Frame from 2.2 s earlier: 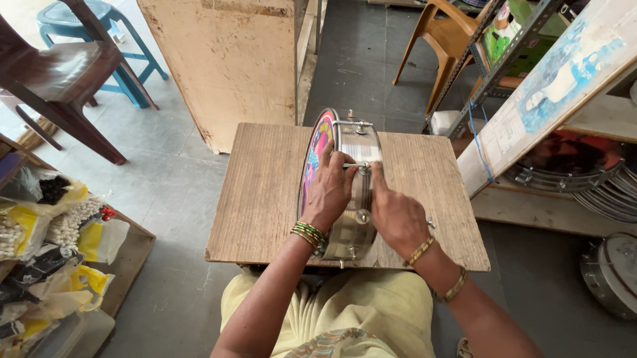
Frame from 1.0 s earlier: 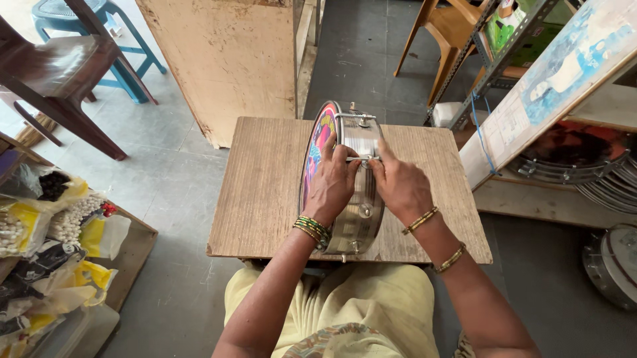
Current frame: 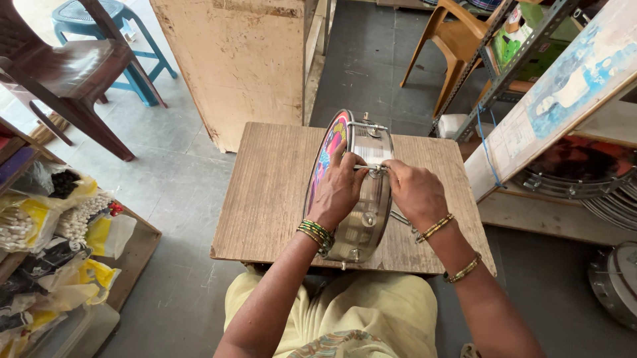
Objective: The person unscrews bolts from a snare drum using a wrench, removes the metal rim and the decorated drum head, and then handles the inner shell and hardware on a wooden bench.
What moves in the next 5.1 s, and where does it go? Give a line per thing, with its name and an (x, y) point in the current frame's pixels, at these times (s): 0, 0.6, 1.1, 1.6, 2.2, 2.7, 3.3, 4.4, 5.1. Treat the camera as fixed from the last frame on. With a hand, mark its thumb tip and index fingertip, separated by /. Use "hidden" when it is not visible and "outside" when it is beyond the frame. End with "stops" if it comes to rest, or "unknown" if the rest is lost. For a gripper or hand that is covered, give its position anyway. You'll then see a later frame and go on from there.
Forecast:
colorful tiger drum head: (325, 159) (327, 158) (329, 158) (327, 158) (331, 157) (335, 153) (339, 149) (344, 146) hidden
steel hook bolt: (368, 167) (370, 168) (370, 167) (369, 168) (369, 166) (369, 166) (365, 166) (394, 128) (418, 208)
left hand: (365, 170)/(359, 164) (366, 170)/(361, 164) (366, 170)/(361, 164) (365, 169)/(360, 163) (367, 169)/(360, 163) (368, 168)/(353, 150) (363, 172)/(342, 161) (352, 178)/(360, 152) (366, 130)/(362, 125)
right hand: (389, 170)/(387, 162) (386, 176)/(392, 166) (388, 175)/(394, 168) (389, 173)/(394, 168) (390, 175)/(392, 162) (387, 174)/(392, 167) (385, 174)/(386, 165) (391, 134)/(388, 122) (422, 217)/(418, 212)

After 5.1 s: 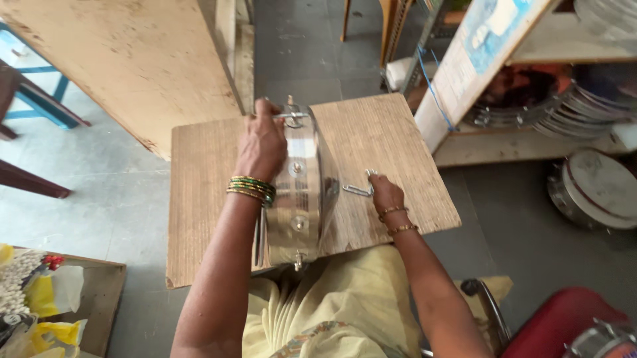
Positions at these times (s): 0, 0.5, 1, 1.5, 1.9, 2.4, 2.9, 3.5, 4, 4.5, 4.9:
steel drum shell: (299, 185) (288, 191) (280, 212) (276, 233) (292, 238) (296, 238) (294, 232) (302, 235) (302, 222) (307, 223) (308, 223)
colorful tiger drum head: hidden hidden (225, 162) (223, 181) (240, 205) (245, 211) (243, 188) (254, 199) (253, 168) (260, 169) (261, 168)
metal drum rim: (262, 184) (248, 189) (242, 220) (234, 231) (246, 231) (251, 229) (250, 224) (258, 224) (256, 210) (264, 213) (264, 214)
small steel wrench: hidden hidden (382, 205) (382, 209) (327, 185) (321, 186) (317, 225) (318, 193) (367, 192) (357, 210) (349, 232)
steel hook bolt: (291, 115) (270, 124) (263, 168) (258, 206) (281, 224) (290, 225) (283, 212) (294, 220) (291, 193) (296, 198) (298, 195)
left hand: (281, 116)/(277, 111) (258, 128)/(258, 125) (257, 175)/(251, 167) (252, 209)/(248, 202) (279, 226)/(271, 216) (290, 229)/(284, 218) (280, 212)/(273, 204) (291, 222)/(286, 211) (285, 195)/(279, 190) (289, 202)/(284, 197) (292, 198)/(288, 193)
right hand: (376, 184)/(372, 180) (371, 193)/(371, 200) (374, 242)/(386, 248) (377, 195)/(379, 201) (313, 142)/(317, 149) (284, 152)/(292, 158) (321, 249)/(313, 256) (292, 151)/(299, 157) (379, 209)/(380, 203) (358, 209)/(353, 203) (330, 183)/(322, 171)

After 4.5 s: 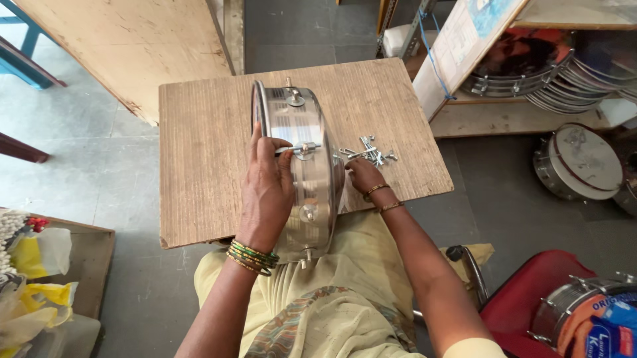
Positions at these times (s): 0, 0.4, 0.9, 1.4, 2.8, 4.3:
colorful tiger drum head: (257, 117) (258, 116) (251, 130) (246, 156) (254, 147) (244, 119)
metal drum rim: (262, 164) (262, 165) (258, 169) (256, 173) (262, 176) (260, 177)
small steel wrench: (350, 175) (346, 188) stops
steel hook bolt: (296, 148) (298, 144) (292, 143) (295, 137) (298, 135) (281, 126)
left hand: (288, 153)/(282, 148) (291, 149)/(287, 144) (290, 147)/(285, 140) (291, 142)/(283, 132) (293, 139)/(285, 131) (276, 131)/(272, 124)
right hand: (352, 173)/(347, 167) (330, 135)/(321, 123) (318, 143)/(316, 131) (313, 136)/(308, 128) (317, 134)/(315, 125) (302, 126)/(307, 113)

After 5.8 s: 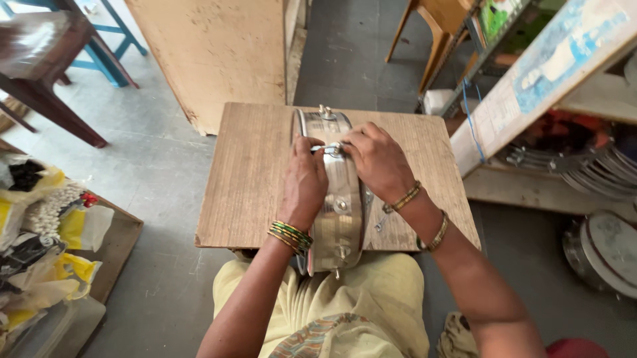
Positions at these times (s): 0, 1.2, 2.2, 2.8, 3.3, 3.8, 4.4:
steel drum shell: (334, 191) (340, 191) (349, 192) (351, 191) (350, 190) (353, 192) (353, 195)
colorful tiger drum head: (297, 134) (303, 155) (320, 133) (322, 128) (324, 127) (328, 127) (329, 128)
metal drum rim: (302, 191) (307, 191) (315, 189) (317, 188) stops
steel hook bolt: (325, 148) (342, 145) (350, 148) stops
left hand: (322, 150)/(317, 143) (334, 146)/(331, 141) (343, 148)/(341, 142) (344, 148)/(342, 142) stops
right hand: (346, 147)/(344, 136) (362, 149)/(357, 137) (373, 151)/(372, 136) (369, 150)/(370, 142) (369, 154)/(370, 144) (370, 156)/(372, 144) (380, 151)/(378, 140)

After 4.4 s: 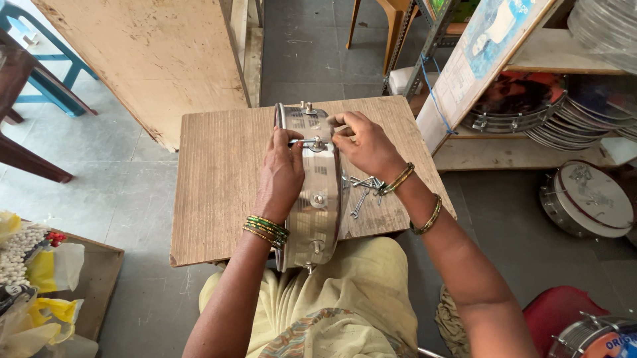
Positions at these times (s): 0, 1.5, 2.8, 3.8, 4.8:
colorful tiger drum head: (277, 124) (277, 127) (273, 151) (275, 146) (294, 125)
steel hook bolt: (305, 141) (311, 141) (314, 140) (314, 139) (323, 141)
left hand: (300, 142)/(297, 137) (304, 141)/(301, 136) (306, 139)/(303, 135) (306, 139)/(303, 135) (313, 141)/(311, 135)
right hand: (333, 139)/(330, 128) (331, 141)/(328, 133) (333, 143)/(330, 129) (333, 143)/(337, 136) (344, 148)/(349, 139)

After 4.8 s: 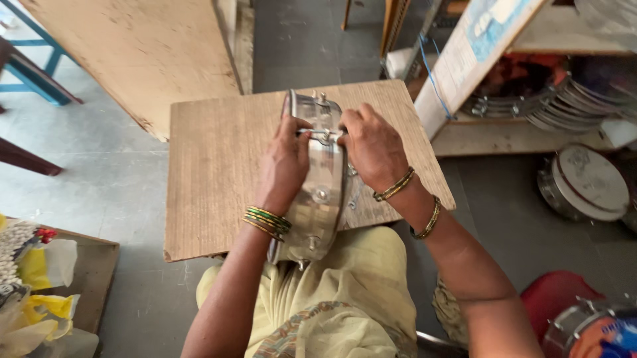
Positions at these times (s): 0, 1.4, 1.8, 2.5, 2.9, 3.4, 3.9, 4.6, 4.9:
steel drum shell: (318, 181) (378, 186) (331, 184) (330, 185) (301, 189) (323, 191) stops
colorful tiger drum head: (286, 115) (306, 169) (280, 176) (286, 178) (278, 178) (285, 182) (179, 165) (115, 218) (139, 227)
metal drum rim: (283, 177) (307, 178) (280, 176) (286, 178) (278, 178) (285, 182) (178, 169) (115, 220) (153, 236)
steel hook bolt: (317, 132) (360, 174) (345, 202) (340, 207) (372, 173) (369, 165) hidden hidden hidden
left hand: (307, 132)/(304, 125) (357, 176)/(358, 168) (344, 209)/(345, 197) (314, 212)/(304, 187) (234, 215)/(230, 217) (229, 221)/(227, 216) (89, 263)/(88, 250) (20, 325)/(25, 323) outside/(44, 357)
right hand: (339, 139)/(344, 129) (362, 233)/(350, 212) (334, 228)/(326, 218) (345, 213)/(348, 206) (365, 179)/(367, 175) (367, 174)/(367, 173) (353, 182)/(350, 181) (305, 181)/(299, 164) (301, 167)/(292, 163)

